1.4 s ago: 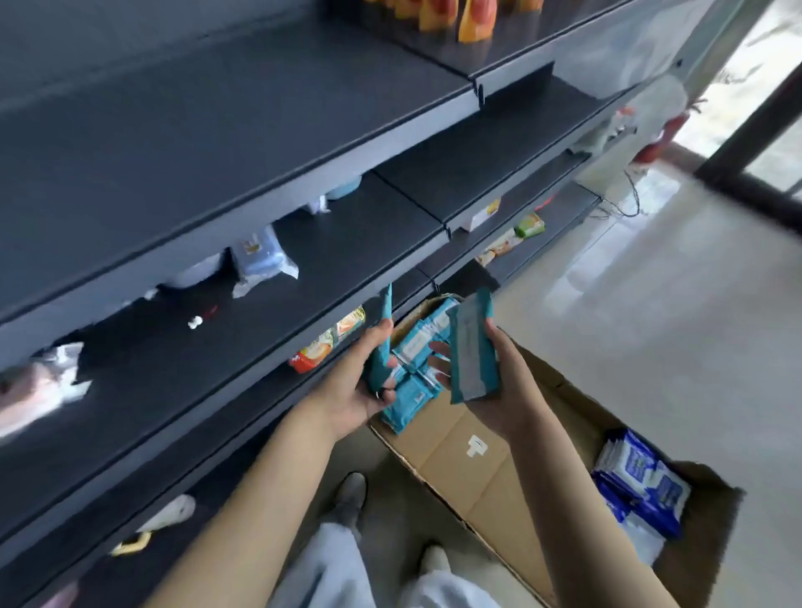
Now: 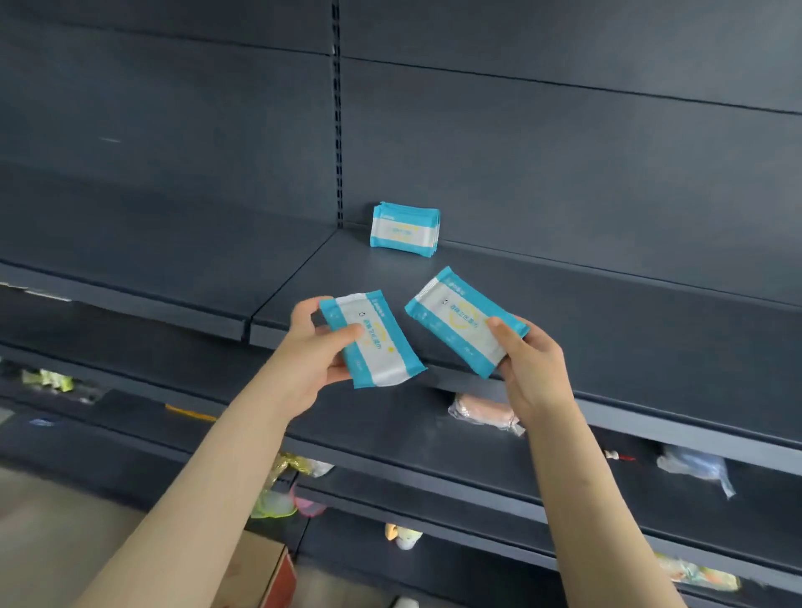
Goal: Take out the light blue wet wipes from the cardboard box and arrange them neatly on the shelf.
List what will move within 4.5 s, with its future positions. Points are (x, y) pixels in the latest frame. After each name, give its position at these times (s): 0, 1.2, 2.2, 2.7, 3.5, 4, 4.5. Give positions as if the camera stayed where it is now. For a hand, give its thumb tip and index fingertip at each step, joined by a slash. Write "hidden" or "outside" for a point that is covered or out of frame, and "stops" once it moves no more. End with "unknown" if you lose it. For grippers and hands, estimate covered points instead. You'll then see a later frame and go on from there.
light blue wet wipes pack: (372, 338) (394, 234) stops
light blue wet wipes pack: (464, 321) (426, 234) hidden hidden hidden hidden hidden
left hand: (361, 330)/(339, 301) (369, 237)/(371, 214) (377, 208)/(376, 183) (566, 248)/(564, 233) outside outside outside
right hand: (492, 320)/(488, 319) (423, 233)/(429, 230) (441, 229)/(452, 229) (723, 304)/(727, 300) outside outside outside

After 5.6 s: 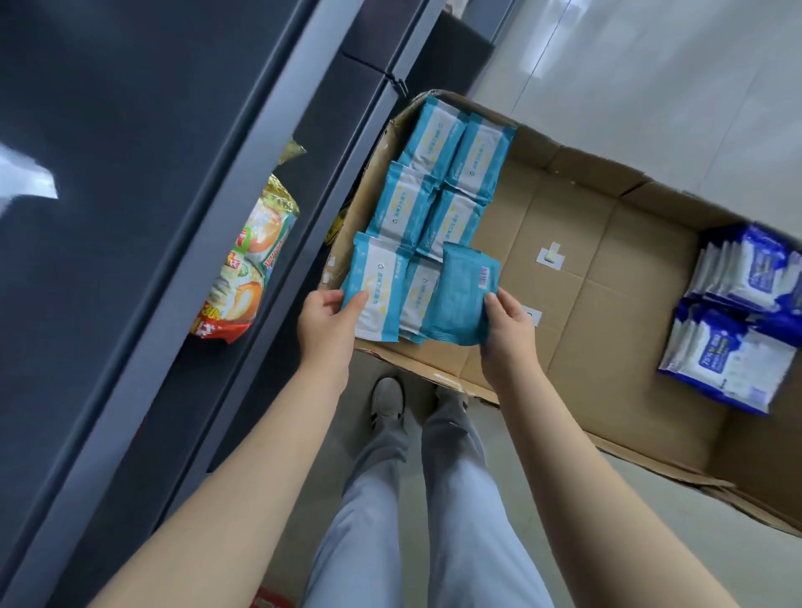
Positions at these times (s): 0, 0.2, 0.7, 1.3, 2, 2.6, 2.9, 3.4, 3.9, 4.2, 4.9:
light blue wet wipes pack: (377, 287) (393, 302) (410, 598) hidden hidden hidden hidden hidden hidden hidden hidden
light blue wet wipes pack: (461, 295) (540, 304) hidden hidden hidden hidden hidden hidden hidden hidden hidden
left hand: (361, 292)/(347, 291) (373, 313)/(354, 310) outside unknown
right hand: (488, 295)/(478, 286) (563, 289)/(527, 302) unknown

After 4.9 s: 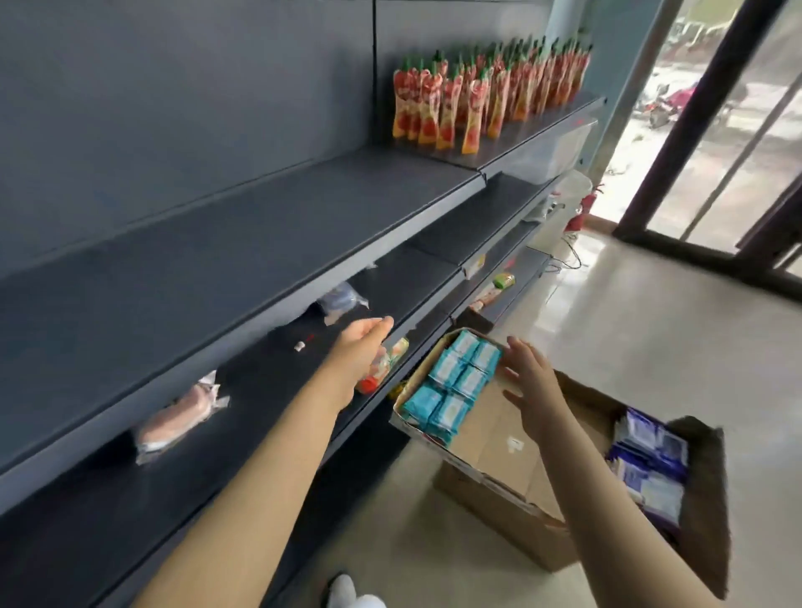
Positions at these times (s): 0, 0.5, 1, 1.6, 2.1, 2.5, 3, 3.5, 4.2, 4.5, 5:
light blue wet wipes pack: (422, 404) (422, 404) (422, 404) (424, 404) (452, 378) (479, 334) (393, 324) outside outside outside outside
light blue wet wipes pack: (449, 416) (449, 416) (449, 416) (452, 413) (507, 384) (557, 321) (444, 300) (121, 422) outside outside outside
left hand: (389, 319)/(391, 324) (438, 356)/(435, 365) (434, 392)/(419, 390) (428, 403)/(413, 399) (455, 373)/(451, 374) (480, 323)/(475, 324) (399, 314)/(378, 312) outside outside outside outside
right hand: (508, 336)/(499, 341) (523, 384)/(518, 394) (480, 410)/(480, 416) (454, 417)/(460, 420) (513, 388)/(512, 389) (567, 321)/(561, 318) (461, 293)/(450, 286) (141, 412)/(118, 405) outside outside outside

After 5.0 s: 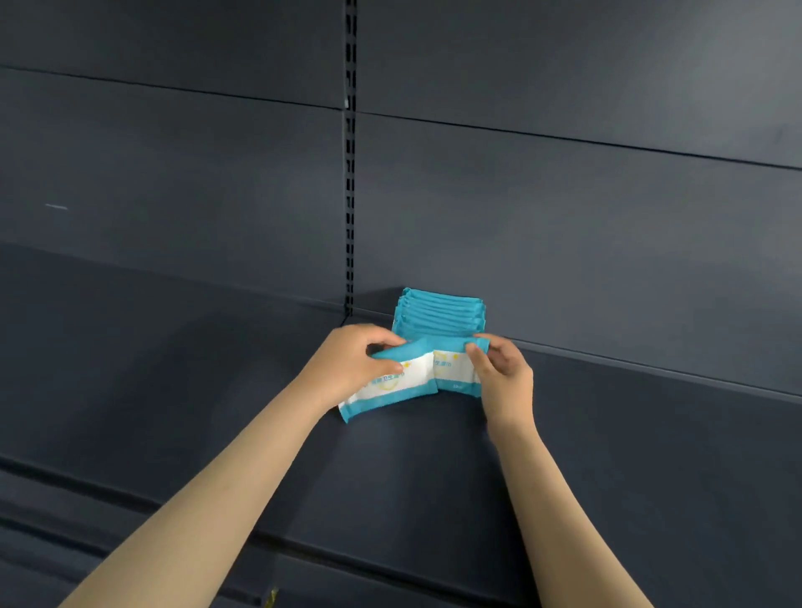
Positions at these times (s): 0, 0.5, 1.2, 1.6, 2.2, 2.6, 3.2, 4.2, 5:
light blue wet wipes pack: (388, 380) (417, 368) (439, 372) (438, 372) (422, 352) stops
light blue wet wipes pack: (456, 366) (475, 371) hidden hidden hidden hidden hidden hidden hidden
left hand: (401, 368)/(408, 345) (404, 367)/(389, 317) (407, 351)/(390, 341) (396, 346)/(386, 335) (687, 466)/(651, 431) outside outside outside outside
right hand: (472, 345)/(470, 341) (461, 368)/(477, 356) (465, 367)/(479, 358) (473, 364)/(482, 358) outside unknown

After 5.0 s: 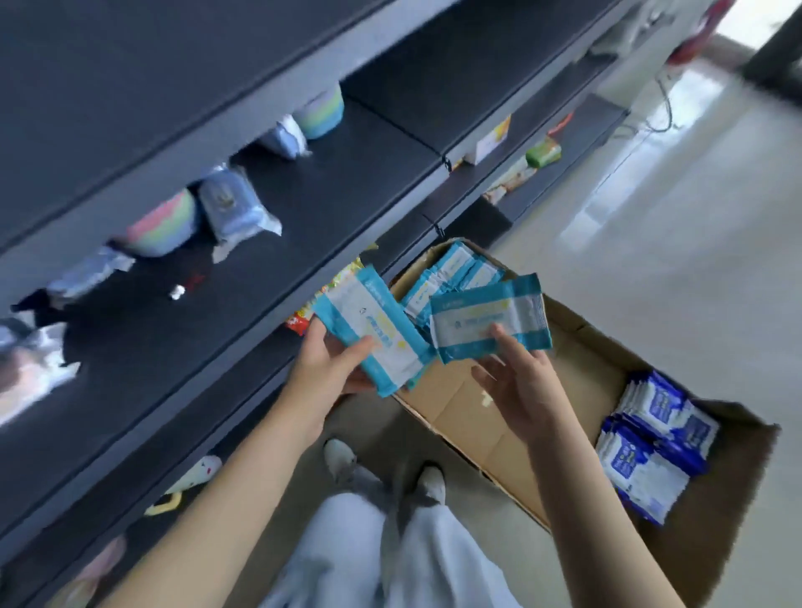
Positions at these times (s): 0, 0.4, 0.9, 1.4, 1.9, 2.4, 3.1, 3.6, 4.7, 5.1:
light blue wet wipes pack: (373, 331) outside outside outside outside hidden hidden hidden hidden hidden
light blue wet wipes pack: (490, 318) (180, 274) outside outside outside outside outside outside stops
left hand: (370, 338)/(357, 317) outside outside outside outside outside outside unknown
right hand: (489, 329)/(485, 316) (168, 302)/(192, 260) outside outside outside outside outside unknown

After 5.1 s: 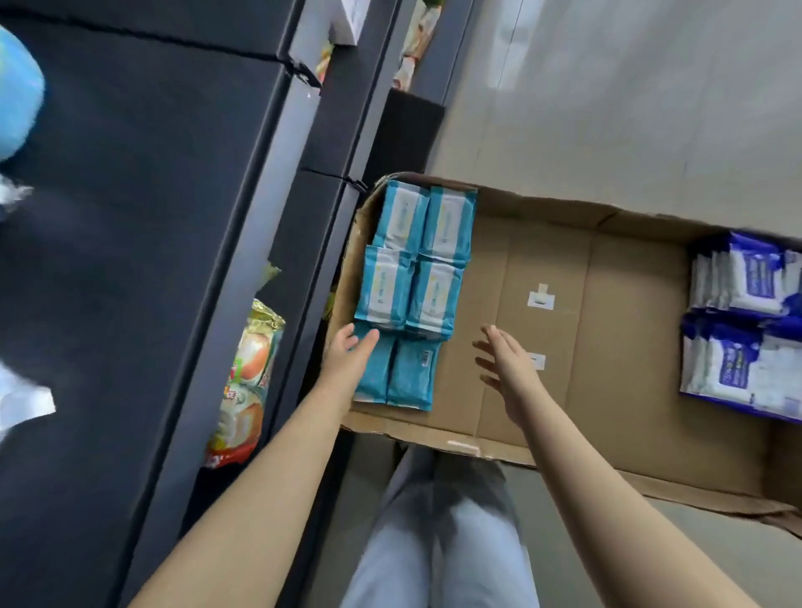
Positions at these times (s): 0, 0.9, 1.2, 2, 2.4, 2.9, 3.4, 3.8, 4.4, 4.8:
light blue wet wipes pack: (385, 286) (392, 282) (411, 329) hidden hidden hidden hidden hidden hidden hidden
light blue wet wipes pack: (435, 297) (435, 296) (505, 338) hidden hidden hidden hidden hidden hidden hidden
left hand: (377, 329)/(355, 324) (378, 299)/(373, 303) (398, 357)/(388, 346) unknown
right hand: (490, 325)/(481, 328) (446, 300)/(454, 303) (513, 353)/(510, 333) unknown

